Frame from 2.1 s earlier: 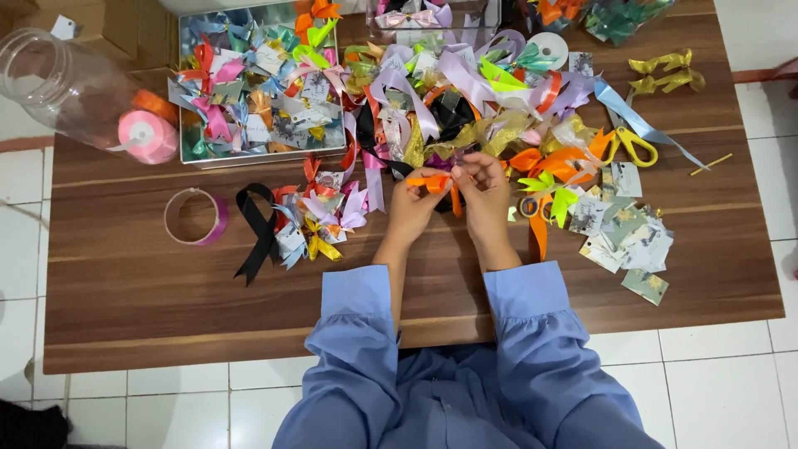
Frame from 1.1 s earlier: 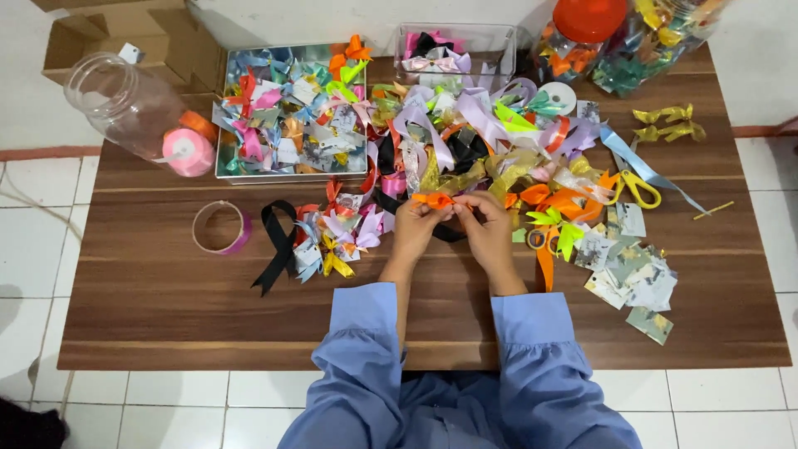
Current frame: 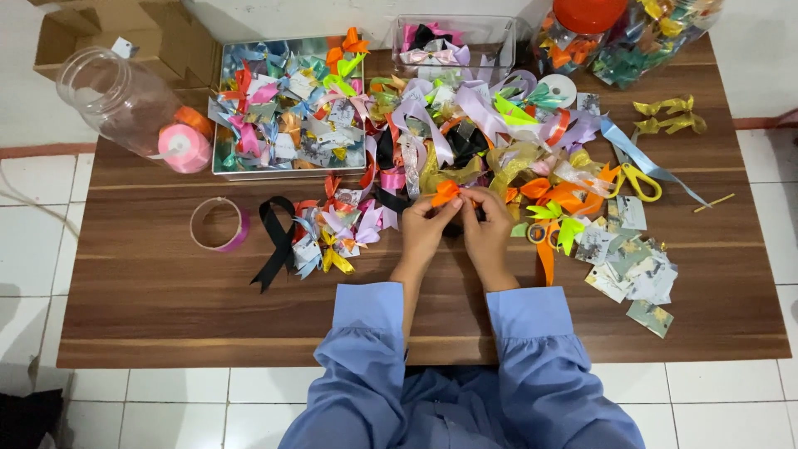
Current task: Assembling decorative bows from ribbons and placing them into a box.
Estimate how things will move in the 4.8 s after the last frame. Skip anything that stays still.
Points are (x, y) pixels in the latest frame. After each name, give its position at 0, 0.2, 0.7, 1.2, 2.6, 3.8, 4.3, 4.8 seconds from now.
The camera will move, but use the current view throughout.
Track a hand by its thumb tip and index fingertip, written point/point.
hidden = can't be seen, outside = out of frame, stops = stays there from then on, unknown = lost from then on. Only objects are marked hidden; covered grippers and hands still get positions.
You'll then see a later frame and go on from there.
left hand: (460, 202)/(454, 200) (455, 202)/(456, 197) (454, 201)/(440, 185) (443, 194)/(435, 191) (452, 197)/(445, 193) (452, 202)/(441, 190) (447, 198)/(438, 184) (455, 201)/(446, 185)
right hand: (463, 197)/(460, 191) (465, 197)/(462, 190) (458, 200)/(452, 192) (446, 211)/(447, 192) (457, 199)/(456, 196) (462, 197)/(457, 190) (452, 203)/(455, 190) (458, 200)/(458, 191)

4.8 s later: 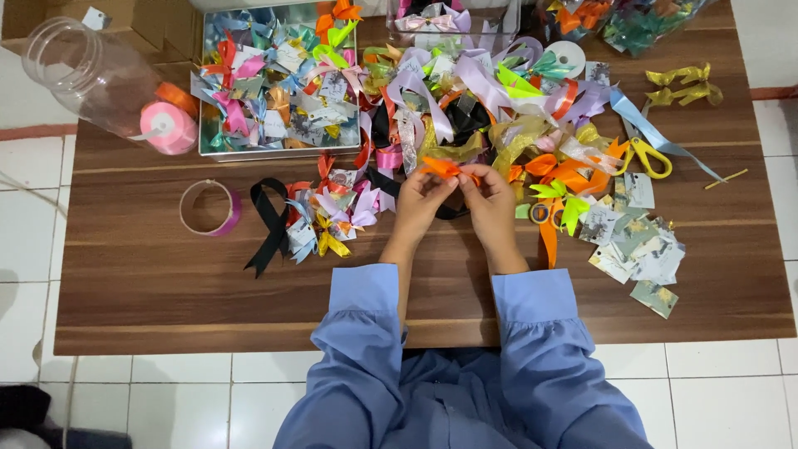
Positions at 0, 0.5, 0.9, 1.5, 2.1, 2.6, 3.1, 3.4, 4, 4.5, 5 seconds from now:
printed grey paper tag: (598, 224) (598, 224) (598, 224) (598, 224) (598, 224) (597, 211) (596, 222) (545, 182) (463, 181) stops
left hand: (457, 182)/(448, 164) (456, 179)/(448, 175) (455, 181)/(449, 174) (456, 185)/(453, 176) (456, 182)/(451, 175) (442, 175)/(435, 167) (440, 176)/(433, 165) (448, 177)/(437, 163) (440, 178)/(434, 166) (445, 185)/(442, 173) (449, 190)/(444, 175)
right hand: (460, 180)/(460, 171) (454, 182)/(454, 172) (456, 180)/(456, 171) (458, 182)/(461, 170) (460, 181)/(459, 176) (584, 219)/(591, 194) (605, 236)/(607, 219) (552, 188)/(559, 178) (474, 189)/(481, 178) (461, 193)/(473, 191) (459, 194)/(466, 190)

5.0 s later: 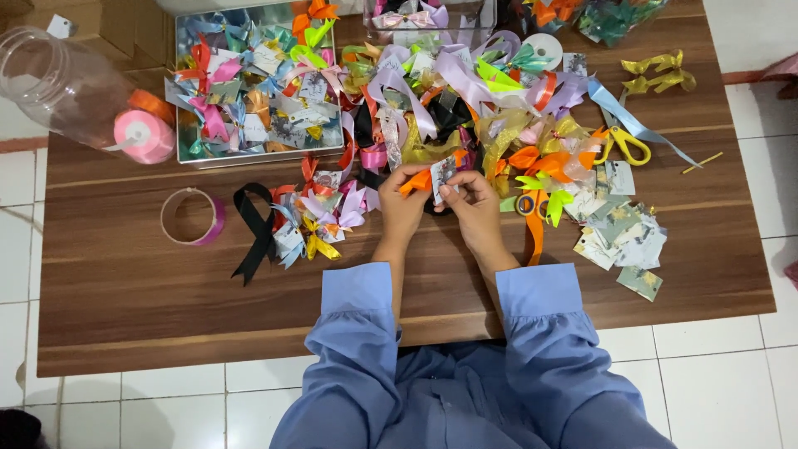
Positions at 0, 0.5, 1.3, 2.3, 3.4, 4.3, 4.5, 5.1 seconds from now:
orange ribbon bow: (426, 176) (430, 175) (432, 164) (436, 168) (438, 172) (433, 176) (435, 178) (445, 168)
printed grey paper tag: (443, 178) (442, 182) (438, 185) (438, 192) (442, 194) stops
left hand: (432, 184)/(427, 169) (437, 185)/(429, 169) (421, 170)/(418, 161) (442, 178)/(435, 170) (452, 190)/(445, 177) (450, 187)/(443, 166) (449, 189)/(442, 163) (450, 185)/(438, 174)
right hand: (443, 187)/(450, 183) (443, 190)/(445, 180) (442, 192)/(441, 183) (453, 176)/(453, 164) (455, 176)/(456, 172) (450, 180)/(447, 173) (449, 181)/(448, 177) (451, 179)/(454, 172)

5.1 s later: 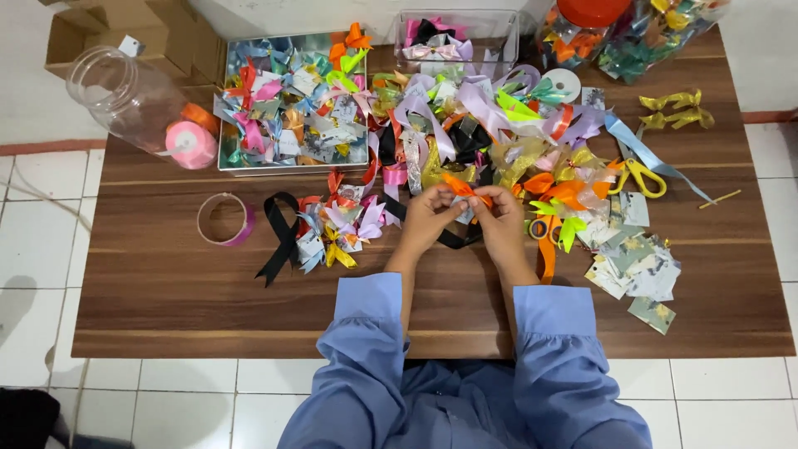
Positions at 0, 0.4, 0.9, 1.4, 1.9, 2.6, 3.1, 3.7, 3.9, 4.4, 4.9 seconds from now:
orange ribbon bow: (465, 190) (465, 184) (441, 183) (451, 176) (444, 171) (488, 205) hidden hidden hidden hidden (473, 190)
printed grey paper tag: (464, 212) (460, 206) (440, 208) (450, 203) (446, 196) (489, 201) (487, 205) (496, 198) (498, 223) (475, 213) (479, 218)
open brown cardboard box: (131, 44) (131, 44) (131, 44) (133, 35) (175, 1) (405, 198) (409, 210) (420, 193) (423, 250) (389, 242) (384, 239)
white paper tag: (130, 46) (130, 46) (130, 46) (130, 46) (232, 120) (387, 230) (393, 233) (399, 206) (405, 264) (386, 253) (395, 248)
bunch of colorful tagged bows: (339, 223) (339, 223) (339, 223) (339, 223) (339, 223) (339, 223) (339, 223) (326, 202) (310, 182) (279, 210) (279, 210)
left hand: (469, 206)/(458, 195) (457, 197)/(450, 184) (386, 121)/(385, 119) (189, 52)/(176, 50) (218, 1)/outside (453, 263)/(449, 255) (454, 312)/(450, 304) (363, 241)/(341, 215) (349, 215)/(333, 189) (286, 203)/(256, 171) (394, 257)/(379, 234)
right hand: (471, 201)/(474, 194) (470, 198)/(476, 189) (451, 195)/(455, 185) (465, 190)/(462, 181) (460, 184)/(456, 174) (496, 188)/(496, 183) (471, 209)/(485, 194) (483, 211)/(492, 203) (493, 240)/(489, 221) (450, 221)/(464, 199) (484, 204)/(477, 200)

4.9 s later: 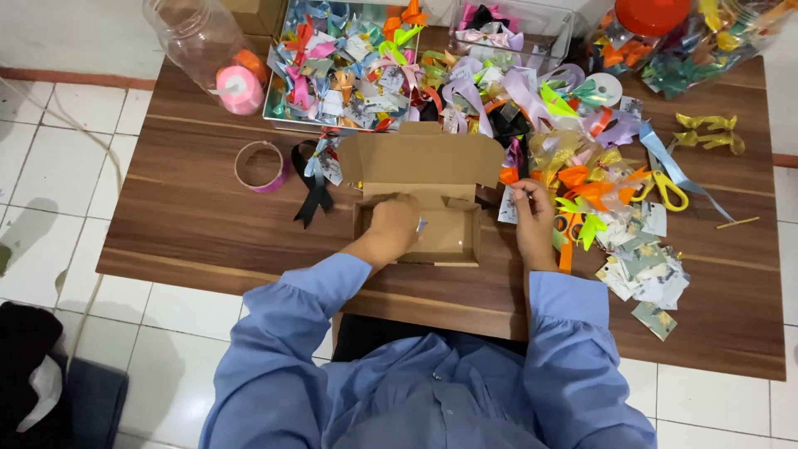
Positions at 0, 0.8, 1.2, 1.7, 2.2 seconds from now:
orange ribbon bow: (509, 177) (512, 175) (512, 174) (527, 166) (509, 179)
white paper tag: (419, 226) (415, 230) (507, 131) (551, 119) (551, 119)
left hand: (416, 234)/(406, 210) (418, 233)/(416, 211) (479, 127)/(479, 108) (507, 206)/(493, 170) (495, 202)/(497, 191)
right hand: (517, 193)/(511, 188) (518, 192)/(514, 186) (520, 192)/(515, 186) (529, 186)/(540, 174) (517, 206)/(517, 186)

